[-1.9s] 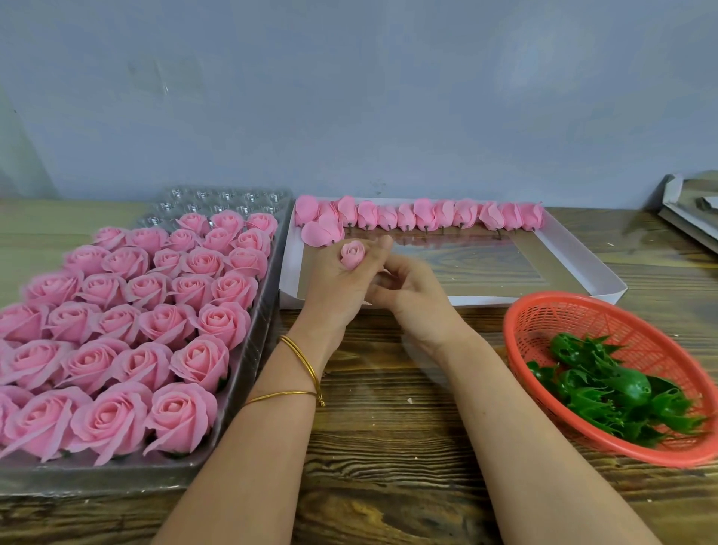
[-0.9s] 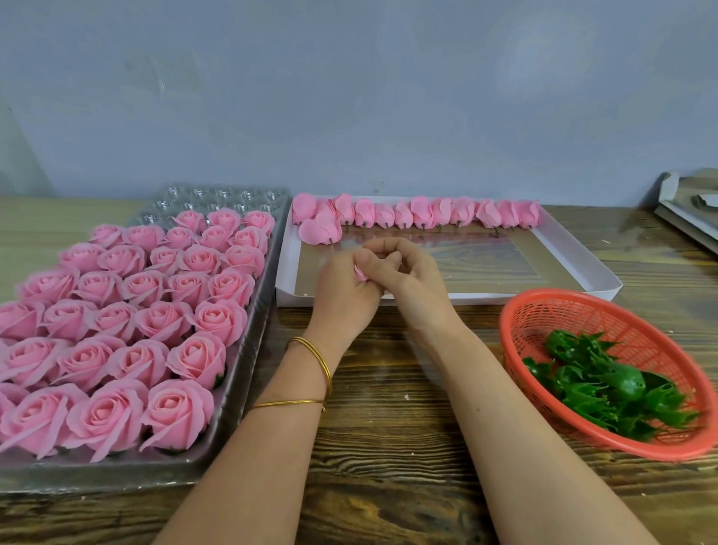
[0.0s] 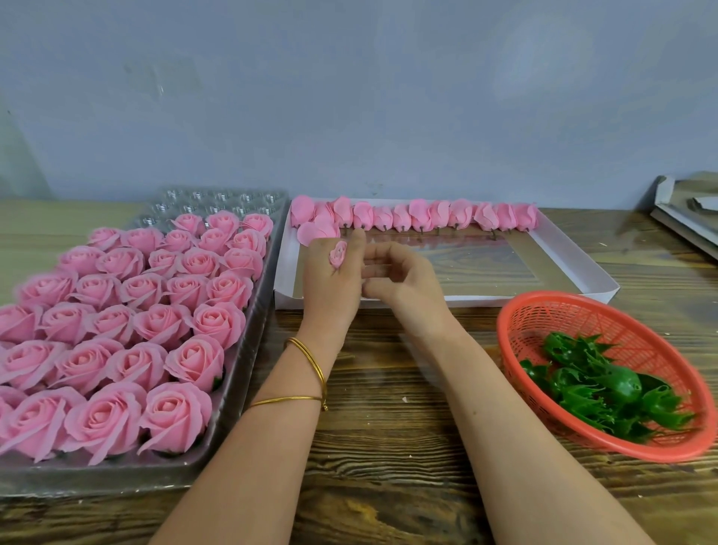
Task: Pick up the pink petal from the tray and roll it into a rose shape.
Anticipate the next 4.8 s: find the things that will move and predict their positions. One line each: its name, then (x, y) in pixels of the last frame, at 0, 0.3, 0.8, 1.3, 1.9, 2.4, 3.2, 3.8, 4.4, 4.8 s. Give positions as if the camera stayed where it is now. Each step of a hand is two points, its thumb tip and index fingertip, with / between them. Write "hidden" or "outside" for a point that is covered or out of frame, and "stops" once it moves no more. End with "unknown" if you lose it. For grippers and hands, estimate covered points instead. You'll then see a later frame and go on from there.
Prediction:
left hand: (358, 225)/(363, 264) (366, 224)/(372, 254) (385, 235)/(379, 259) (369, 228)/(379, 247) (378, 234)/(377, 259) (388, 248)/(386, 259) (382, 240)/(380, 261) (378, 236)/(382, 259) (377, 231)/(376, 267) (380, 233)/(379, 268)
right hand: (357, 290)/(351, 263) (348, 296)/(354, 269) (355, 283)/(345, 271) (345, 298)/(355, 273) (349, 300)/(342, 268) (351, 292)/(342, 252) (350, 299)/(344, 263) (347, 298)/(352, 264) (346, 295)/(343, 268) (349, 290)/(347, 267)

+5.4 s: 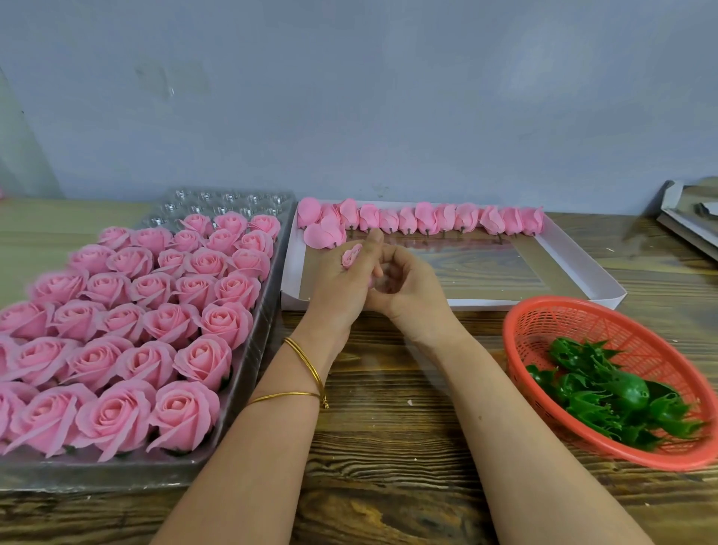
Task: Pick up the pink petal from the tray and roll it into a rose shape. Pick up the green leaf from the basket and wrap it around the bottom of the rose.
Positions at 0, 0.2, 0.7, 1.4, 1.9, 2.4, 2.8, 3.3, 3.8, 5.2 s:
pink rose bud: (350, 257) (353, 257) (350, 257) (353, 260) (363, 270) (356, 269) (345, 258) (348, 258) (337, 260) (346, 259)
left hand: (379, 227)/(381, 272) (386, 234)/(385, 265) (379, 231)/(380, 270) (389, 239)/(388, 266) (393, 250)/(391, 282) (380, 245)/(378, 284) (374, 220)/(384, 256) (381, 230)/(388, 258) (355, 220)/(372, 271) (372, 243)/(371, 267)
right hand: (351, 299)/(360, 264) (352, 296)/(357, 263) (354, 295)/(349, 267) (364, 293)/(352, 278) (366, 263)/(369, 258) (371, 252)/(365, 265) (351, 297)/(355, 265) (355, 293)/(346, 266) (434, 234)/(436, 224) (547, 367)/(518, 356)

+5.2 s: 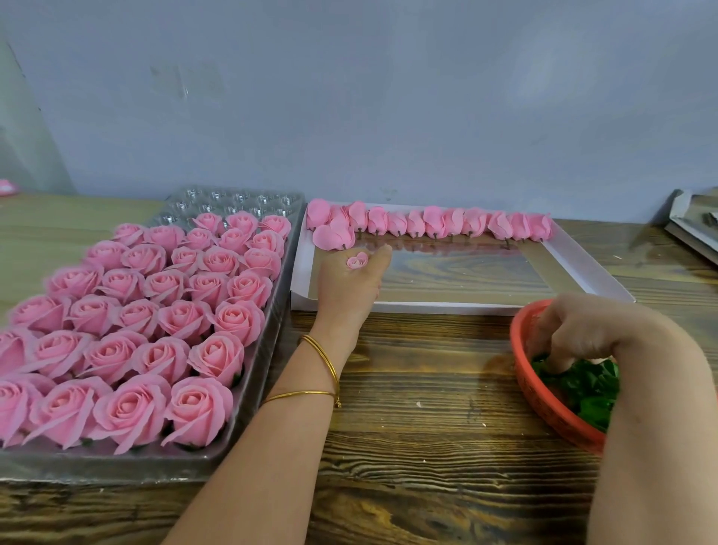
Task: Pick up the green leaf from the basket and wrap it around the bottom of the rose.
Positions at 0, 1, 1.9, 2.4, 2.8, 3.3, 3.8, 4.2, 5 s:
green plastic leaf base: hidden (460, 243) (399, 273) (380, 280) (371, 281) stops
left hand: (382, 246)/(381, 269) (383, 247)/(383, 267) (350, 225)/(378, 258) (337, 222)/(354, 256) (340, 221)/(361, 257) (342, 221)/(363, 259) (347, 222)/(375, 259) (349, 224)/(391, 241) (346, 223)/(363, 260)
right hand: (556, 373)/(526, 362) (461, 253)/(436, 239) (403, 271)/(390, 255) (380, 284)/(376, 269) (370, 290)/(366, 269) (364, 285)/(366, 267) (368, 287)/(366, 267) (367, 289)/(371, 263) (376, 286)/(368, 276)

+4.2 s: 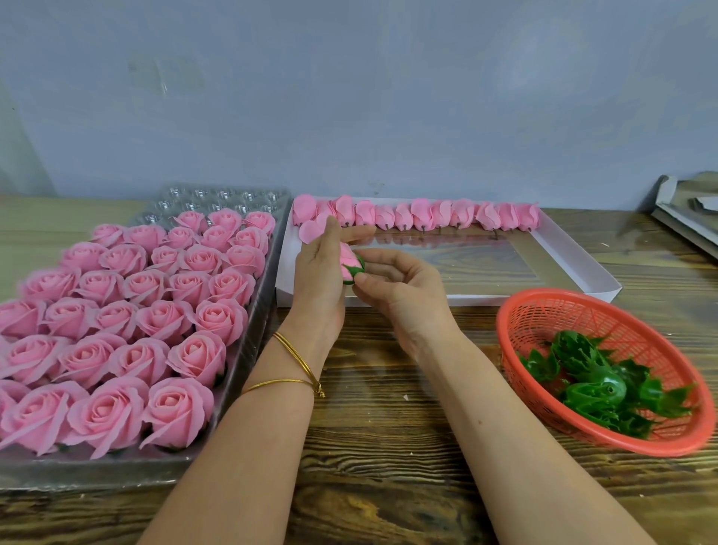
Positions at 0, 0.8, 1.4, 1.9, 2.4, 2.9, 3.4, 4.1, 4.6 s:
left hand: (332, 218)/(375, 234) (329, 217)/(346, 254) (334, 218)/(351, 256) (341, 219)/(378, 244) (335, 218)/(356, 253) (340, 219)/(355, 254) (343, 217)/(367, 252) (350, 218)/(377, 252) (356, 222)/(385, 248)
right hand: (353, 283)/(355, 257) (362, 280)/(353, 270) (361, 273)/(352, 274) (359, 274)/(354, 272) (359, 272)/(354, 275) (357, 284)/(352, 284) (358, 276)/(351, 281) (358, 278)/(347, 271) (361, 280)/(346, 270)

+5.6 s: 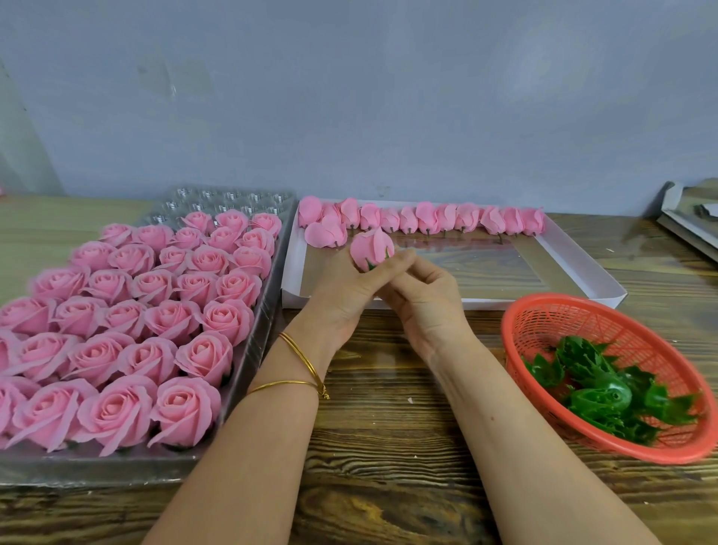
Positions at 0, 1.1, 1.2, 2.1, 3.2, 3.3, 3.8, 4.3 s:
pink rose bud: (371, 248) (372, 265) (380, 271) (389, 273) (398, 289) (402, 296) (392, 295) (396, 283)
left hand: (415, 256)/(408, 253) (401, 263)/(388, 280) (406, 272)/(398, 286) (392, 267)/(400, 273) (424, 314)/(426, 306) (427, 324)/(424, 309) (416, 321)/(421, 312) (410, 307)/(416, 291)
right hand: (373, 265)/(373, 251) (393, 249)/(393, 246) (389, 245)/(385, 250) (359, 265)/(354, 250) (408, 231)/(377, 252) (405, 231)/(375, 256) (376, 251)/(351, 271) (355, 282)/(349, 270)

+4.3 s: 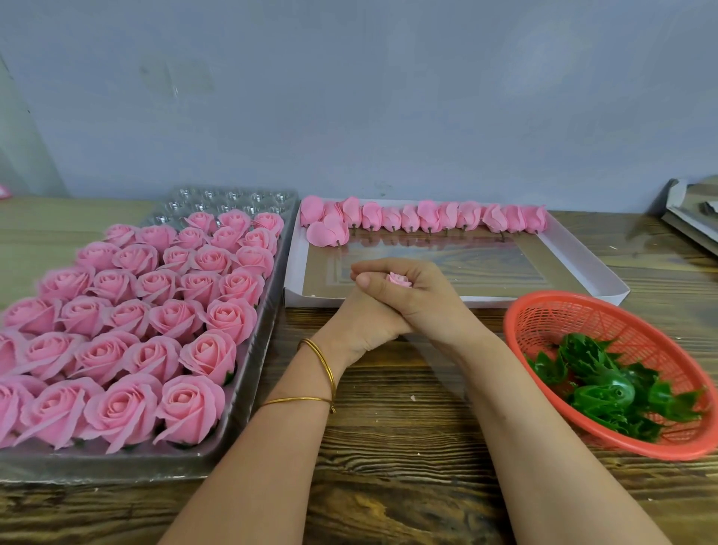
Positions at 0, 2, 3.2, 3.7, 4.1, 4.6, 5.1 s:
pink rose bud: (398, 281) (393, 272) (391, 293) (395, 281) (394, 281) (389, 281) (383, 282)
left hand: (412, 305)/(418, 290) (410, 279)/(417, 283) (418, 329)/(414, 308) (409, 325)/(417, 303) (411, 304)/(417, 311) (395, 285)/(411, 289) (392, 277)/(399, 283)
right hand: (357, 280)/(351, 269) (362, 286)/(360, 255) (374, 261)/(357, 273) (357, 289)/(347, 275) (355, 289)/(347, 267) (394, 243)/(365, 259) (384, 253)/(362, 265)

